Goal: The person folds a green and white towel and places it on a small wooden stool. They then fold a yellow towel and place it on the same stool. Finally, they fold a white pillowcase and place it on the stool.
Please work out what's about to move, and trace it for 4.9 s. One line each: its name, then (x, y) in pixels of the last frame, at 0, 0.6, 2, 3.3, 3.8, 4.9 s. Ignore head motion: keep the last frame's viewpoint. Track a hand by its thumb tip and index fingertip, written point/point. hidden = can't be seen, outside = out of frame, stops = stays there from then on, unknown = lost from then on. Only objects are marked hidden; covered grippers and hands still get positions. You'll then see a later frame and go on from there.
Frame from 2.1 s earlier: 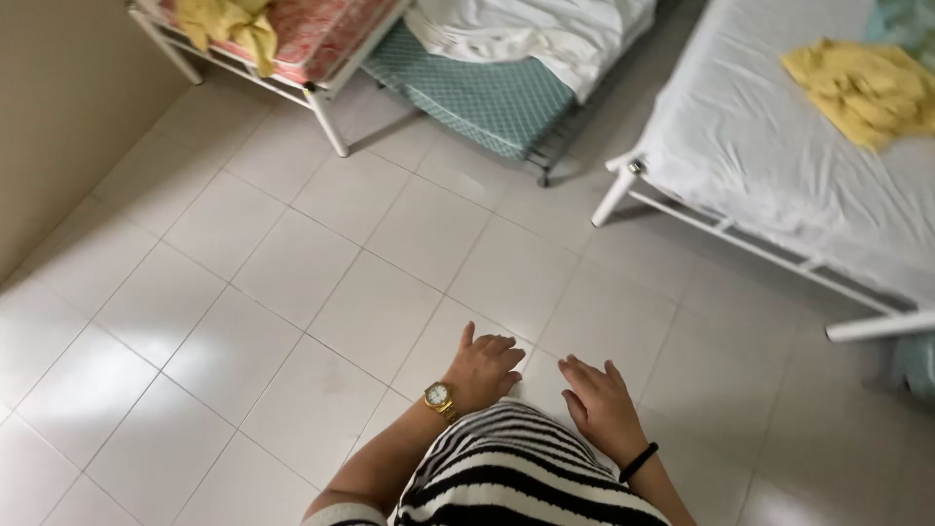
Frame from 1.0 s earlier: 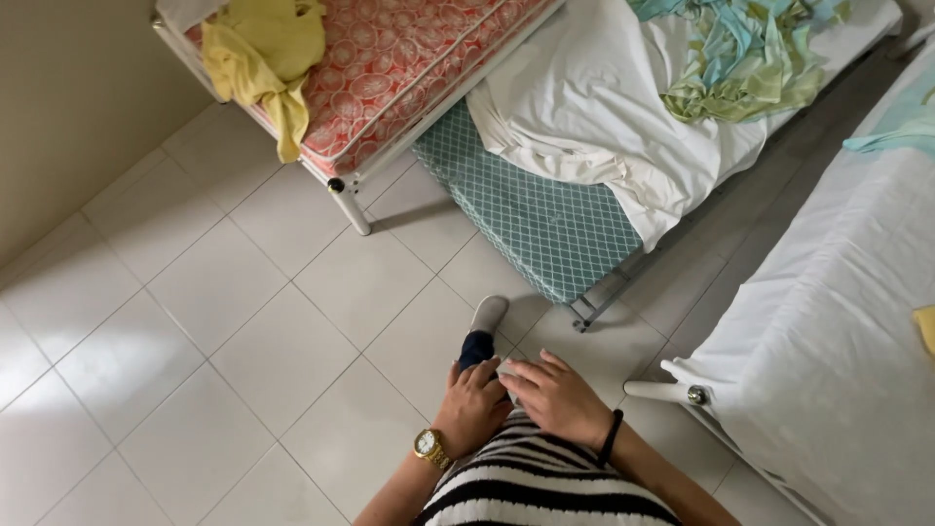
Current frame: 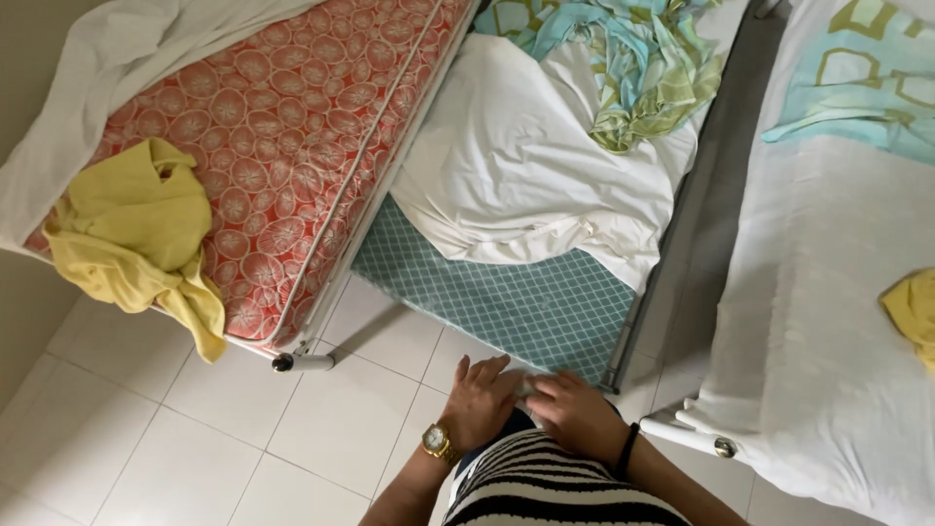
left hand: (513, 397)/(519, 370) (512, 379)/(516, 353) (344, 343)/(342, 327) (404, 158)/(413, 156) (423, 177)/(445, 177) (483, 53)/(493, 54)
right hand: (540, 419)/(534, 408) (537, 389)/(524, 368) (359, 334)/(344, 317) (404, 192)/(416, 172) (423, 191)/(435, 173) (471, 67)/(487, 51)

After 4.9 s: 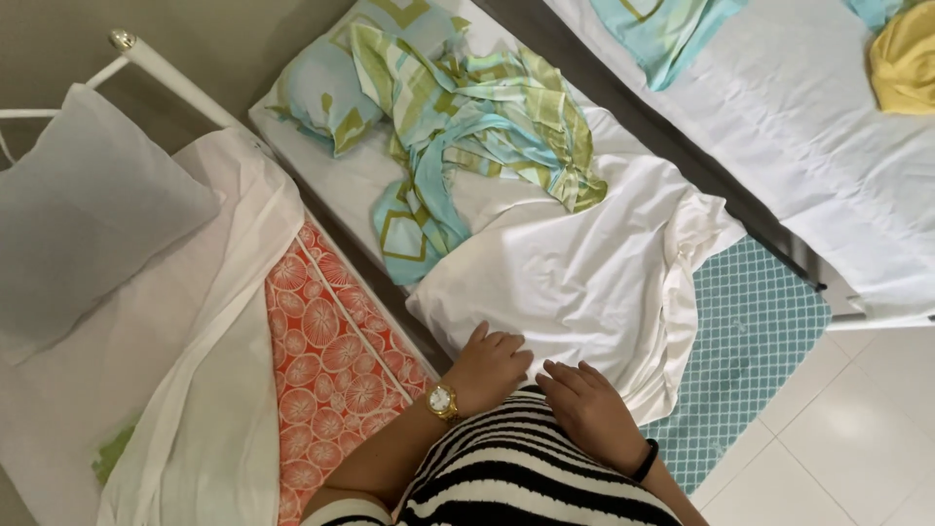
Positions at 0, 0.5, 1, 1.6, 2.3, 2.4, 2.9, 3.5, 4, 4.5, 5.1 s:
left hand: (520, 374)/(524, 361) (500, 337)/(500, 330) (420, 279)/(420, 276) (412, 261)/(415, 256) (408, 254)/(409, 252) (404, 255)/(408, 253) (379, 261)/(379, 257) (350, 256)/(351, 253) (345, 248)/(345, 249) (353, 275)/(350, 273) (328, 347)/(320, 345)
right hand: (552, 406)/(539, 378) (524, 347)/(513, 324) (440, 282)/(430, 260) (425, 266)/(414, 238) (423, 264)/(409, 240) (420, 261)/(405, 238) (396, 262)/(375, 238) (360, 246)/(339, 231) (348, 236)/(325, 224) (343, 245)/(315, 254) (303, 320)/(275, 337)

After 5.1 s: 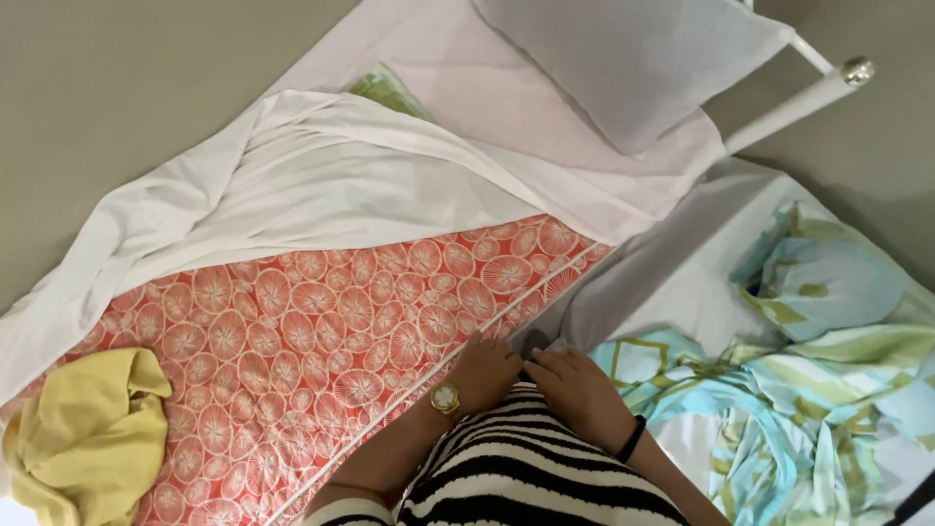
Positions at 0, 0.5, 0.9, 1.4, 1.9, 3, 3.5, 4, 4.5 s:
white pillow: (631, 56) (631, 56) (631, 56) (647, 20) (641, 33) (466, 283) (425, 350) (366, 331) (366, 331)
left hand: (511, 382)/(513, 368) (478, 355)/(483, 344) (561, 294)/(569, 273) (679, 196)/(671, 185) (669, 206)/(640, 158) (552, 307)/(529, 311) (553, 338)/(524, 321) (583, 263)/(566, 244) (567, 190)/(554, 179)
right hand: (546, 391)/(529, 360) (510, 366)/(491, 342) (594, 279)/(576, 256) (768, 103)/(809, 109) (704, 160)/(696, 133) (671, 309)/(668, 307) (637, 300)/(627, 298) (618, 250)/(608, 245) (575, 174)/(566, 170)

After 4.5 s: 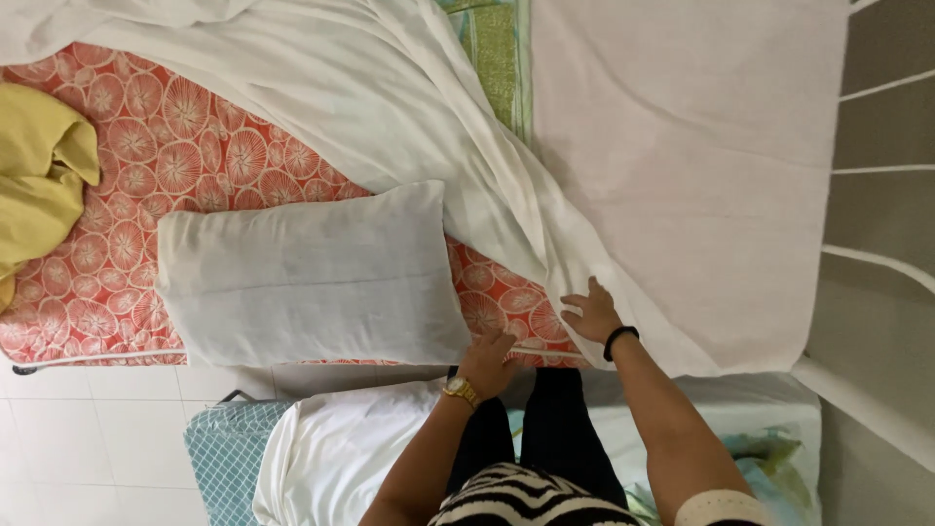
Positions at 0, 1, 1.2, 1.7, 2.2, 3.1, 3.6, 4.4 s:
folded green and white towel: (494, 58) (494, 58) (494, 58) (494, 58) (510, 147) outside outside outside
white bed sheet: (526, 175) (521, 318) (519, 308) (510, 307) (580, 282) outside stops
left hand: (515, 361)/(513, 337) (479, 325)/(505, 320) (479, 332)/(511, 322) (487, 350)/(495, 347) (531, 393)/(533, 380) outside/(391, 457) outside outside
right hand: (564, 314)/(564, 298) (545, 428)/(556, 391) (600, 397)/(601, 385) (584, 332)/(595, 311) (540, 268)/(539, 250) outside outside (201, 523)/outside

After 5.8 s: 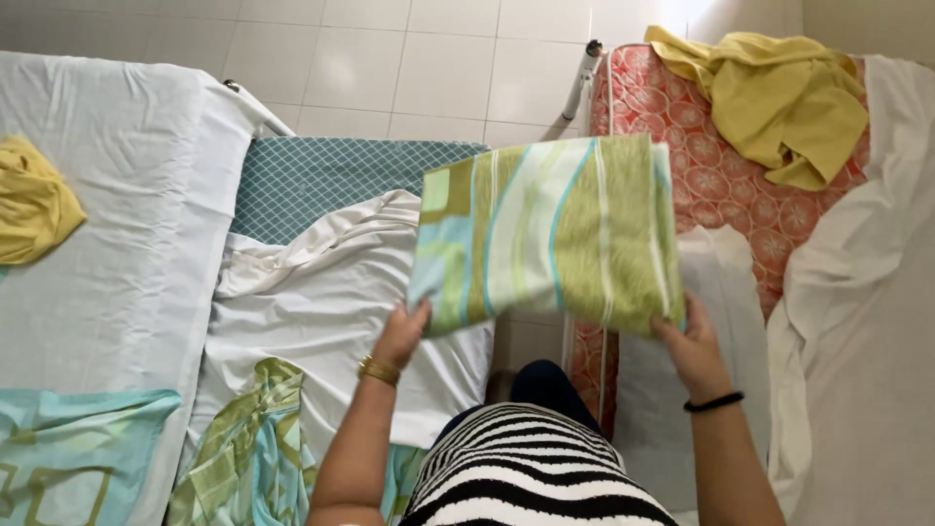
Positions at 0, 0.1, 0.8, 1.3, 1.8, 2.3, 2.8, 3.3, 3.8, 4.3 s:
folded green and white towel: (548, 234) (538, 273) (597, 110) (592, 37) outside outside outside outside outside outside
left hand: (429, 302)/(433, 303) (435, 335)/(438, 331) (485, 166)/(478, 152) (470, 94)/(465, 82) outside outside outside outside outside outside
right hand: (656, 320)/(668, 289) (639, 340)/(647, 311) (688, 127)/(677, 115) (690, 74)/(678, 68) outside outside outside outside outside outside

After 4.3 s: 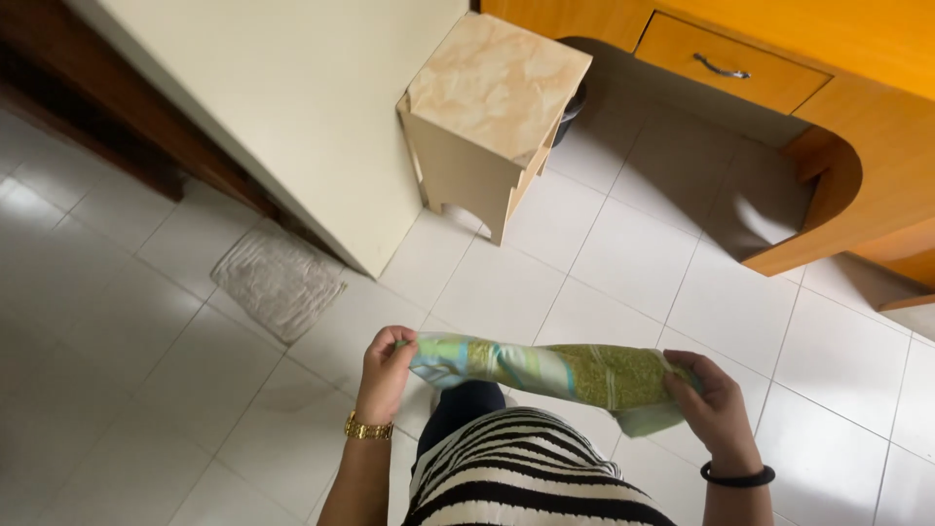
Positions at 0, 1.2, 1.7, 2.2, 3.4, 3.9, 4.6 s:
folded green and white towel: (544, 374) (544, 105) (544, 105) hidden hidden hidden hidden
left hand: (413, 342)/(414, 336) (514, 233)/(513, 223) (536, 305)/(543, 301) (529, 382)/(537, 381) outside outside outside
right hand: (671, 376)/(667, 357) (554, 276)/(559, 268) (542, 335)/(557, 327) (496, 422)/(512, 423) outside outside outside

